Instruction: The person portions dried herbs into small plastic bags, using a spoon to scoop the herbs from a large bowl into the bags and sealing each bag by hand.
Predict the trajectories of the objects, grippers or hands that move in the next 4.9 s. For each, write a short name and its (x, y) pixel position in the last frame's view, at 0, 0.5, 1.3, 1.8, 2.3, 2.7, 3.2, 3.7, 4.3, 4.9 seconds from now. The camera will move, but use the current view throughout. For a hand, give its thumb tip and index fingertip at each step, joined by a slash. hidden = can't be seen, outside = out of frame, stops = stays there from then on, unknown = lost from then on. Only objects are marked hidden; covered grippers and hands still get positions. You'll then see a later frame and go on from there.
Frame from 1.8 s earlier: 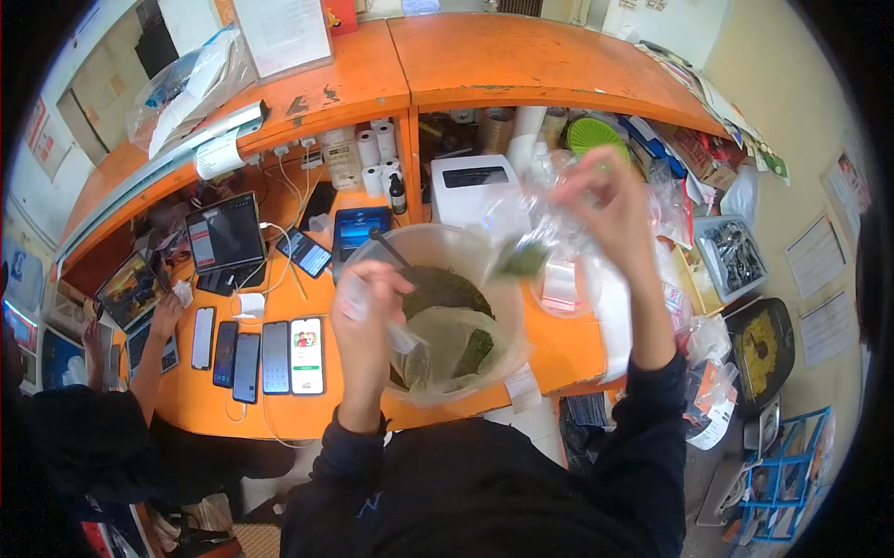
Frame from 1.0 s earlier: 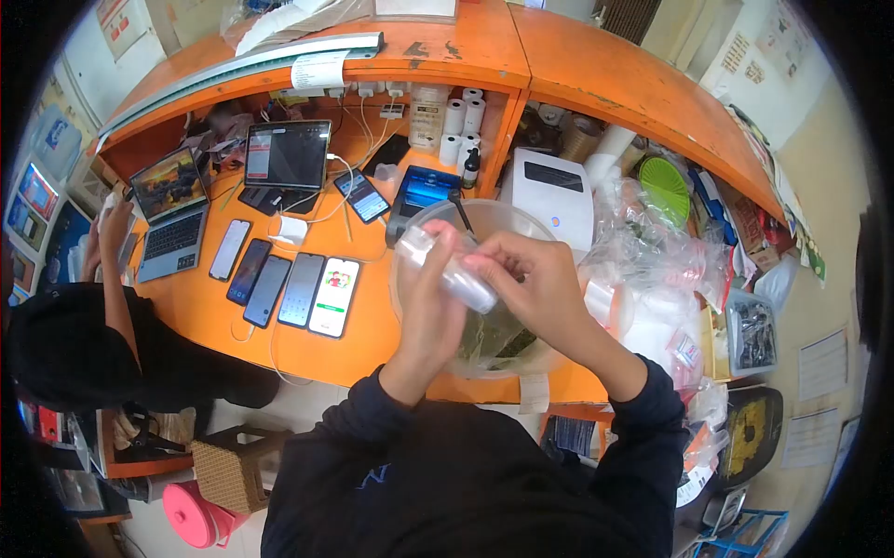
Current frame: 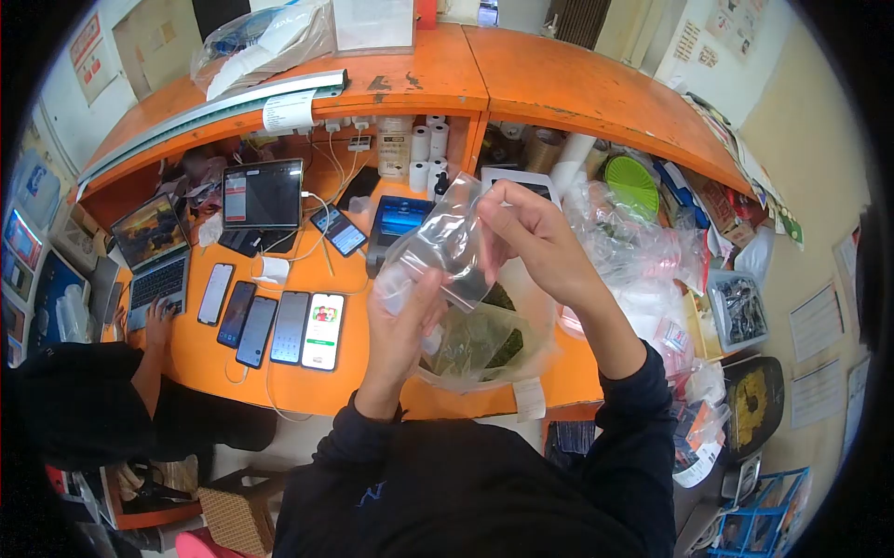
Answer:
black long-handled spoon: (444, 245) (444, 245) (444, 245) (438, 234) (567, 271) (582, 336) (562, 345) (559, 347) (544, 361) (542, 358)
rolled bundle of small plastic bags: (405, 300) (403, 321) (440, 364) (342, 319) (338, 333) (352, 327) (355, 342) (351, 340) (374, 331) (391, 335)
small clear zip bag: (455, 244) (455, 344) (469, 302) (370, 303) (361, 319) (372, 323) (374, 329) (373, 325) (397, 317) (420, 325)
left hand: (430, 273)/(443, 271) (451, 299)/(442, 318) (462, 314)/(475, 294) (387, 305)/(337, 248) (348, 311)/(329, 270) (369, 310)/(346, 270) (384, 324)/(339, 284) (385, 326)/(334, 280) (415, 324)/(364, 269) (443, 345)/(414, 287)
right hand: (485, 208)/(480, 223) (446, 346)/(455, 314) (467, 272)/(460, 225) (464, 270)/(460, 267) (563, 277)/(557, 265) (609, 345)/(607, 332) (523, 345)/(524, 339) (527, 366)/(526, 365) (559, 360)/(557, 360) (561, 358)/(559, 356)

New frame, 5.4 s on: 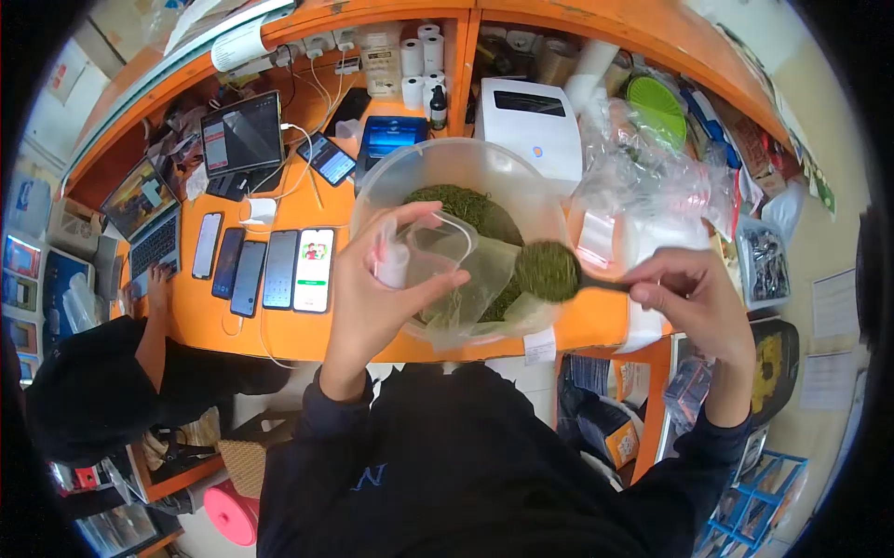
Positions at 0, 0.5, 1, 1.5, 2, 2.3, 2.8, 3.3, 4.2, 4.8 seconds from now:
black long-handled spoon: (603, 285) (524, 206) (535, 220) hidden hidden hidden hidden hidden hidden hidden
rolled bundle of small plastic bags: (391, 261) (415, 225) (411, 226) (376, 230) (386, 239) (408, 212) (377, 217) (357, 240) (372, 327) (330, 335)
small clear zip bag: (439, 258) (452, 243) (451, 229) (452, 241) (494, 217) (642, 128) hidden hidden hidden hidden
small clear zip bag: hidden hidden hidden hidden hidden hidden hidden (363, 177) (415, 244) (356, 270)
left hand: (457, 280)/(437, 211) (475, 250)/(452, 198) (475, 236)/(442, 170) (427, 209)/(430, 201) (445, 199)/(439, 201) (400, 160)/(424, 154) (369, 164)/(378, 179) (342, 189)/(352, 179) (419, 274)/(389, 302) (418, 284)/(293, 215)
right hand: (632, 293)/(626, 284) (566, 229)/(559, 208) (515, 220)/(518, 188) (476, 215)/(470, 181) (548, 206)/(591, 168) (685, 114)/(706, 100) (422, 251)/(436, 219) (394, 177)/(405, 169) (457, 236)/(452, 211) (399, 258)/(395, 201)

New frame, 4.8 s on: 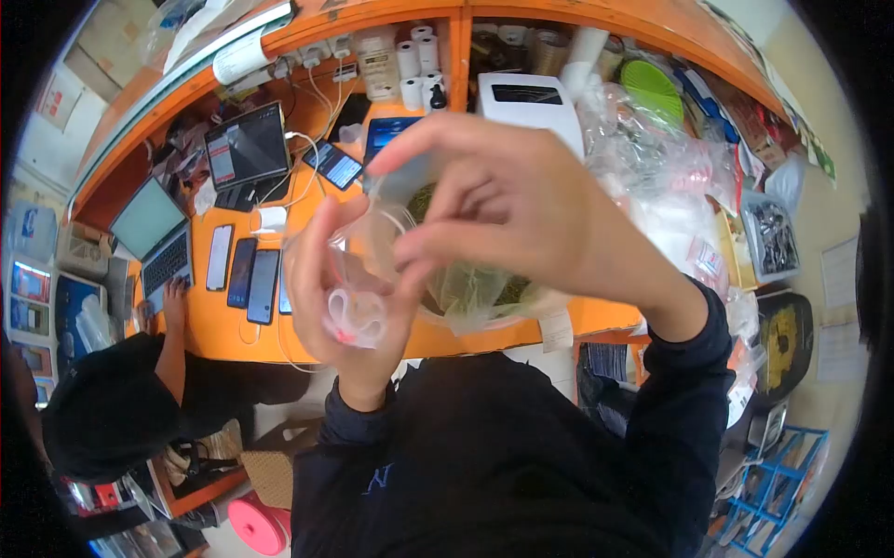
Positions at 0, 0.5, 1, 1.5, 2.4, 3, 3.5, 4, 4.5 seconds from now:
black long-handled spoon: hidden (424, 265) (577, 180) (581, 318) (531, 303) (549, 291) (553, 300) (594, 282) (591, 193)
rolled bundle of small plastic bags: (355, 315) (298, 283) (296, 288) (326, 270) (323, 327) (371, 310) (401, 298) (409, 253) (427, 222)
small clear zip bag: (377, 248) (329, 266) (311, 260) (351, 252) (354, 314) (389, 285) (424, 273) (449, 241) (466, 211)
large translucent bag of herbs: (482, 293) (482, 293) (482, 293) (482, 293) (493, 269) stops
left hand: (437, 262)/(314, 202) (383, 265)/(291, 217) (369, 263)/(260, 198) (369, 285)/(322, 201) (352, 355)/(285, 254) (443, 330)/(333, 239) (479, 323)/(376, 221) (490, 282)/(430, 194) (494, 243)/(456, 169)
right hand: (418, 231)/(410, 181) (424, 250)/(423, 239) (601, 164)/(607, 133) (614, 350)/(616, 329) (585, 304)/(578, 294) (588, 277)/(584, 279) (601, 293)/(599, 289) (639, 279)/(636, 277) (645, 205)/(641, 197)

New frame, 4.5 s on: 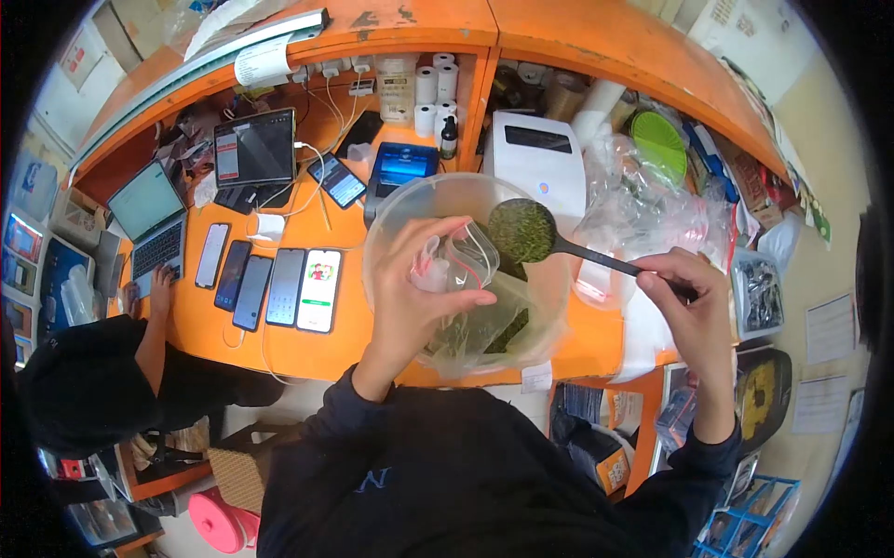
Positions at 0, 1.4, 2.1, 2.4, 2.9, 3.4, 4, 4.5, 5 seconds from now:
black long-handled spoon: (590, 255) (547, 308) stops
rolled bundle of small plastic bags: (430, 271) (426, 250) (419, 261) (433, 290) (412, 255) (392, 249) (386, 256) (375, 269) (355, 278)
small clear zip bag: (469, 265) (462, 236) (473, 256) (500, 270) (660, 160) hidden hidden hidden hidden
small clear zip bag: hidden hidden hidden hidden hidden hidden hidden (412, 274) (399, 240)
left hand: (492, 298)/(465, 222) (489, 269)/(452, 193) (461, 247)/(459, 234) (471, 260)/(468, 250) (385, 199)/(410, 201) (370, 207)/(388, 199) (390, 222)/(405, 200) (387, 237)/(393, 227) (373, 236)/(368, 241)
right hand: (640, 279)/(637, 270) (489, 250)/(502, 222) (494, 246)/(499, 221) (492, 258)/(514, 230) (692, 152)/(710, 146) (421, 255)/(440, 247) (408, 262)/(409, 232) (404, 248)/(414, 230) (425, 203)/(433, 202)

